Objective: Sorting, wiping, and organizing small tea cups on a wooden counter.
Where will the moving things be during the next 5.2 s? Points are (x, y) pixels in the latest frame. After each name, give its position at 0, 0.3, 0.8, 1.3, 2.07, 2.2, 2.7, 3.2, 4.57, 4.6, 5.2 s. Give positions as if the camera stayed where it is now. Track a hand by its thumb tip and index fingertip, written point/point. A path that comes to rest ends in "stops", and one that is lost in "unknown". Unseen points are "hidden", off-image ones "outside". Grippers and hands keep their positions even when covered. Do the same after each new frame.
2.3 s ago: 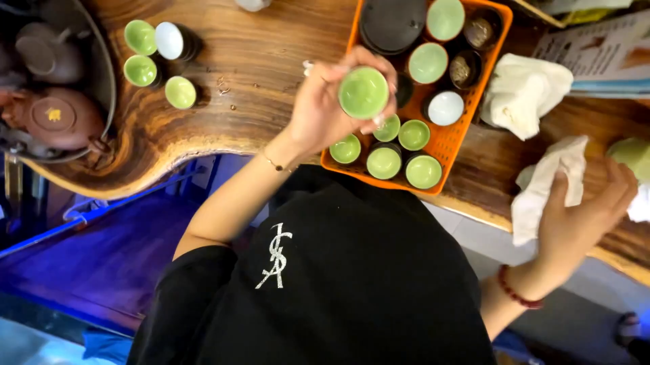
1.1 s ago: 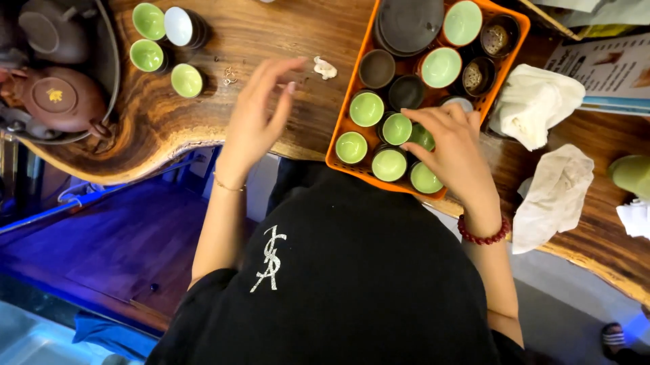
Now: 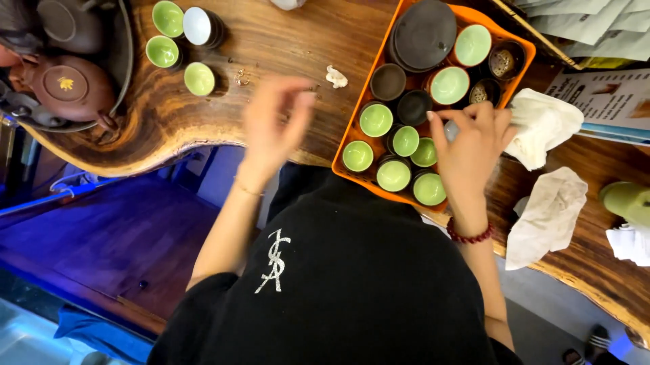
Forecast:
black tea cup: (414, 107) (414, 107) (414, 107) (414, 107) (415, 93) (396, 87) (492, 51) (486, 44) stops
black tea cup: hidden hidden hidden hidden hidden hidden (418, 106) (418, 106) (516, 78) (510, 79) (498, 95)
left hand: (308, 93)/(304, 85) (376, 97)/(382, 88) (377, 85)/(382, 76) (376, 92)/(386, 85) (386, 74)/(388, 67) (388, 82)/(385, 72) (388, 75)/(391, 60) (371, 75)/(379, 59) (378, 82)/(382, 66) stops
right hand: (430, 116)/(441, 118) (421, 137)/(435, 138) (412, 144)/(423, 147) (430, 131)/(432, 116) (424, 118)/(427, 109) (409, 111)/(408, 101) (487, 78)/(489, 76) (454, 114)/(461, 101) (514, 108)/(518, 102) (510, 107)/(513, 102) (472, 126)/(478, 117)

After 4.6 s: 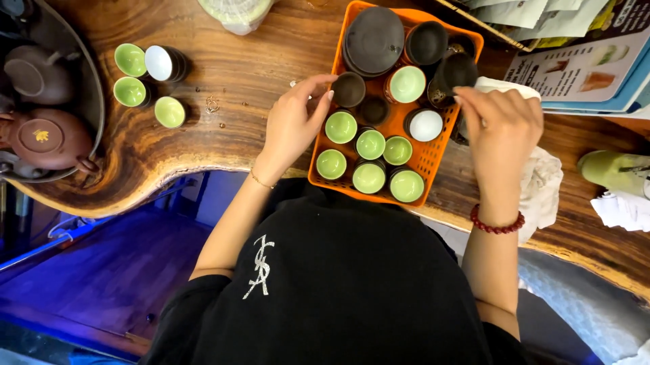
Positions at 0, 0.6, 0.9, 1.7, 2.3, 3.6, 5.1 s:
black tea cup: (457, 74) (449, 90) stops
dark brown tea cup: (374, 111) (374, 111) (372, 110) (446, 84) (463, 50) stops
right hand: (461, 100)/(464, 95) (428, 123)/(432, 114) (393, 132)/(381, 121) (451, 109)/(454, 103) (472, 79)/(471, 66) (372, 138)/(363, 123) (366, 142)/(360, 131)

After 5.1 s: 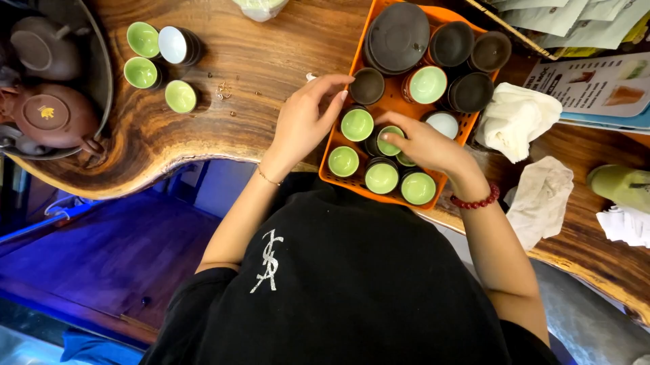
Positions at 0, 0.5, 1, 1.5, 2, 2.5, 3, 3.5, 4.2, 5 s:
green-lined tea cup: (391, 140) (408, 136) (397, 112) (393, 123) (387, 113) (387, 111) (390, 103) (391, 89) stops
pale green-lined tea cup: (181, 96) (181, 96) (181, 96) (181, 96) (181, 96) (181, 96) (181, 96) (181, 96) (181, 96) (260, 117)
orange plastic tray: (412, 101) (412, 101) (412, 101) (412, 101) (412, 101) (412, 101) (412, 101) (402, 100) (412, 87) (408, 86)
left hand: (344, 94)/(350, 79) (344, 95)/(350, 79) (380, 111)/(384, 94) (358, 94)/(365, 75) (338, 100)/(342, 80) (350, 80)/(357, 59) (351, 74)/(356, 45) (321, 126)/(312, 98) (314, 95)/(310, 66) (273, 131)/(236, 94)
right hand: (381, 138)/(375, 126) (398, 134)/(384, 124) (400, 105)/(400, 87) (379, 140)/(394, 91) (380, 132)/(390, 90) (386, 128)/(393, 91) (386, 127)/(390, 81) (439, 119)/(455, 105) (438, 139)/(439, 141) (268, 145)/(264, 114)

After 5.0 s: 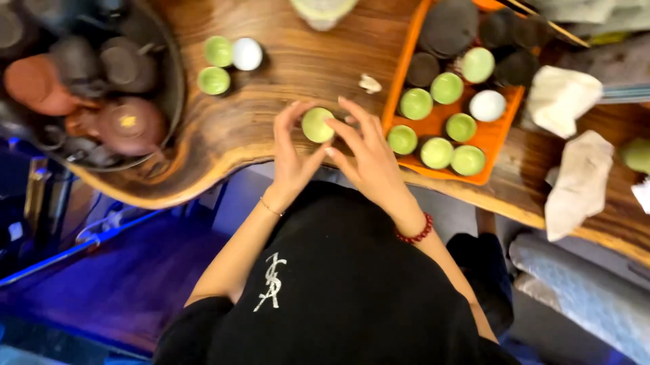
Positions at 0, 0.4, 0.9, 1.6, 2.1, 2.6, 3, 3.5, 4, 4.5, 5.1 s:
beige wiping cloth: (578, 184) (578, 184) (468, 151) (572, 200) (562, 162) (562, 162) (562, 162) (562, 162) (562, 162) (562, 162) (547, 178)
pale green-lined tea cup: (318, 125) (391, 121) (451, 147) (486, 112) (440, 160) (531, 171) (475, 161) (466, 161) stops
green-lined tea cup: (213, 80) (213, 80) (213, 80) (213, 80) (213, 80) (213, 80) (213, 80) (213, 80) (213, 98) (284, 114) (348, 122)
left hand: (328, 138)/(297, 104) (394, 147)/(381, 83) (453, 135)/(464, 137) (481, 108)/(495, 97) (436, 128)/(443, 134) (467, 181)/(474, 151) (451, 167)/(475, 115) (230, 105)/(195, 81) (230, 104)/(201, 84) (299, 124)/(280, 97) (363, 142)/(347, 100)
right hand: (333, 149)/(332, 118) (567, 155)/(613, 150) (451, 170)/(464, 153) (648, 162)/(640, 131) (479, 171)/(511, 149) (538, 168)/(546, 167) (485, 158)/(492, 153) (479, 163)/(492, 153) (430, 146)/(450, 122) (526, 144)/(547, 121) (555, 168)/(573, 171)

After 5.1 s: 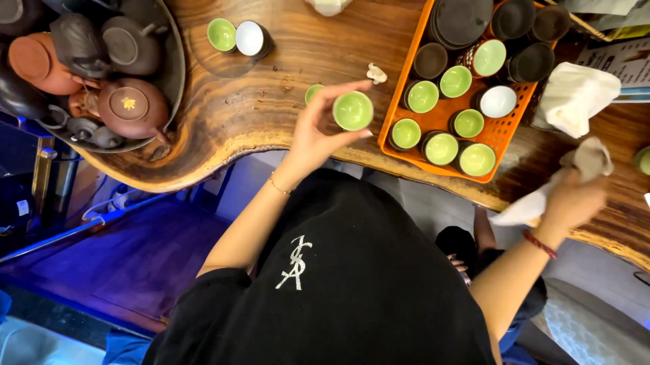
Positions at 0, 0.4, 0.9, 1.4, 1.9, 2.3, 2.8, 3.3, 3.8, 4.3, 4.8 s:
beige wiping cloth: (564, 180) (495, 192) (402, 188) (420, 149) (365, 201) (554, 261) (545, 253) (534, 247) (525, 239) (516, 228) (402, 148)
green-lined tea cup: (352, 111) (415, 143) (377, 128) (348, 115) (370, 100) (428, 120) (472, 114) (464, 125) (464, 126) (459, 125) (459, 125)
small green-lined tea cup: (314, 95) (314, 95) (314, 95) (314, 95) (314, 95) (314, 95) hidden hidden hidden hidden (319, 109)
left hand: (367, 132)/(352, 87) (409, 151)/(442, 110) (386, 136)/(400, 122) (332, 91)/(355, 105) (350, 89)/(361, 78) (419, 145)/(444, 104) (461, 115)/(492, 109) (468, 120)/(480, 125) (471, 117)/(472, 120) (368, 81)/(387, 36) (328, 124)/(323, 88)
right hand: (574, 170)/(593, 174) (469, 217)/(549, 200) (399, 155)/(394, 143) (444, 153)/(449, 131) (375, 198)/(367, 178) (610, 281)/(608, 244) (598, 268)/(581, 238) (583, 248)/(575, 226) (570, 237)/(564, 216) (561, 224)/(546, 214) (399, 154)/(404, 138)

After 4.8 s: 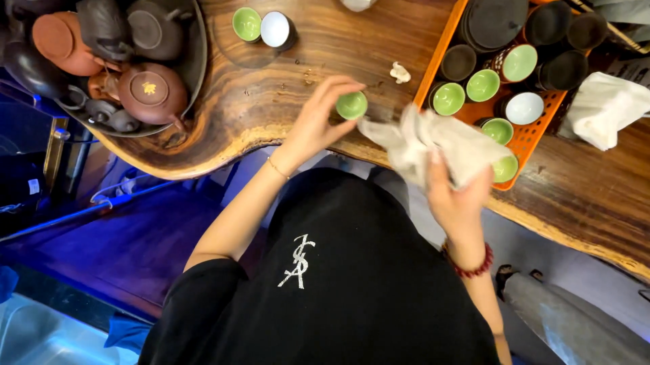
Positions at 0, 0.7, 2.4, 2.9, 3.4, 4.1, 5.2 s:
beige wiping cloth: (437, 147) (363, 143) (454, 190) (439, 214) (510, 242) (506, 240) (527, 225)
small green-lined tea cup: (351, 104) hidden (443, 160) (418, 160) (414, 132) (413, 137) (410, 136)
white-lined dark tea cup: (274, 28) (274, 28) (274, 28) (274, 28) (274, 28) (274, 28) (250, 28)
left hand: (359, 120)/(357, 84) (351, 145)/(363, 100) (446, 188)/(480, 152) (399, 180)/(444, 154) (416, 153)/(425, 115) (419, 157)/(426, 113) (274, 48)/(242, 10)
right hand: (433, 153)/(440, 137) (365, 136)/(364, 131) (434, 197)/(462, 178) (450, 236)/(456, 217) (490, 242)/(519, 219) (490, 239)/(519, 219) (554, 236)/(566, 208)

